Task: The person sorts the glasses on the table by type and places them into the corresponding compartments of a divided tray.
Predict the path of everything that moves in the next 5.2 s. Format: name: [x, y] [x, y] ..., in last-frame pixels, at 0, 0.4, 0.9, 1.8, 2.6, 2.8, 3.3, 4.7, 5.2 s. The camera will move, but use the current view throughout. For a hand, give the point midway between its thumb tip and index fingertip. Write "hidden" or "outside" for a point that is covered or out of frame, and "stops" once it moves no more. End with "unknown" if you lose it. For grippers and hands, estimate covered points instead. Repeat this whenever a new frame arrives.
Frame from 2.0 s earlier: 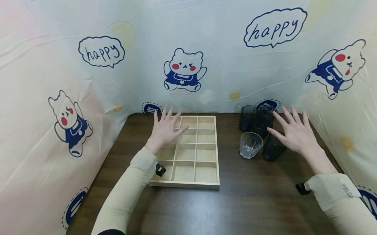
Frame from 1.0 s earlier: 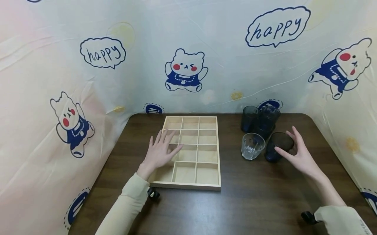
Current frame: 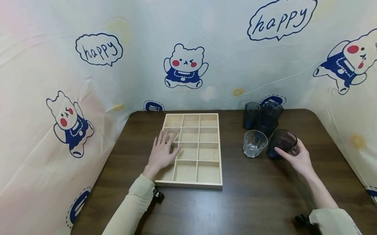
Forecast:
dark smoky glass tumbler: [282, 144] [281, 143] [282, 145] [280, 155] [260, 158] [253, 156] [240, 146] [218, 119] [218, 115]
right hand: [278, 141] [276, 142] [279, 143] [277, 154] [257, 154] [249, 152] [234, 143] [212, 116] [212, 111]

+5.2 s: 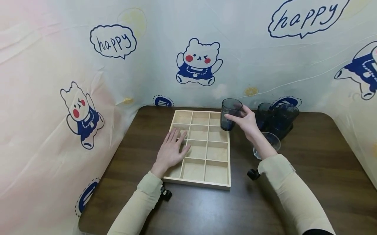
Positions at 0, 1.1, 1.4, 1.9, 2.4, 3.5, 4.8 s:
dark smoky glass tumbler: [230, 114] [224, 110] [223, 112] [221, 114] stops
right hand: [224, 110] [219, 107] [217, 110] [215, 114] [214, 114] [241, 114] [285, 125]

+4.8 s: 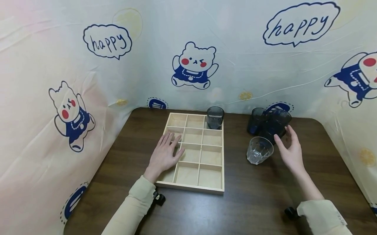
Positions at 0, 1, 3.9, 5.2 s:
dark smoky glass tumbler: [273, 131] [274, 130] [278, 164] [240, 150]
right hand: [278, 130] [266, 133] [277, 162] [235, 147]

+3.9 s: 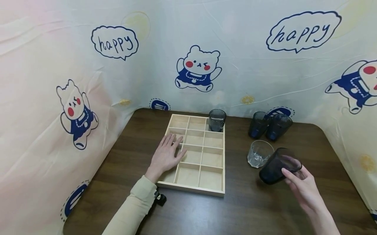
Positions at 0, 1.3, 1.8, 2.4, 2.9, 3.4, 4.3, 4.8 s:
dark smoky glass tumbler: [279, 166] [242, 152] [233, 142] [228, 132] [223, 129] [218, 134] stops
right hand: [278, 164] [237, 149] [229, 137] [223, 128] [218, 126] [213, 132] [210, 136] [213, 135]

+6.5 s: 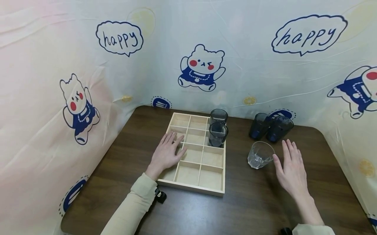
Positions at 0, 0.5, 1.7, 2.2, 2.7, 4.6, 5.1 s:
right hand: [274, 148] [286, 145] [284, 133] [274, 130] [271, 131] unknown

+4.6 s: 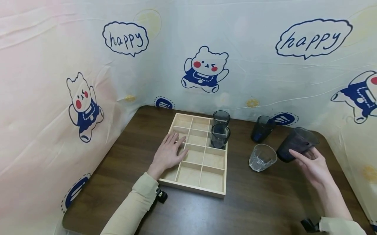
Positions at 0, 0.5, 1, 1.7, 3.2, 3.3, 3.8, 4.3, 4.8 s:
dark smoky glass tumbler: hidden hidden [290, 156] [266, 158] [228, 147] [227, 147] [222, 150] [219, 152] [219, 153]

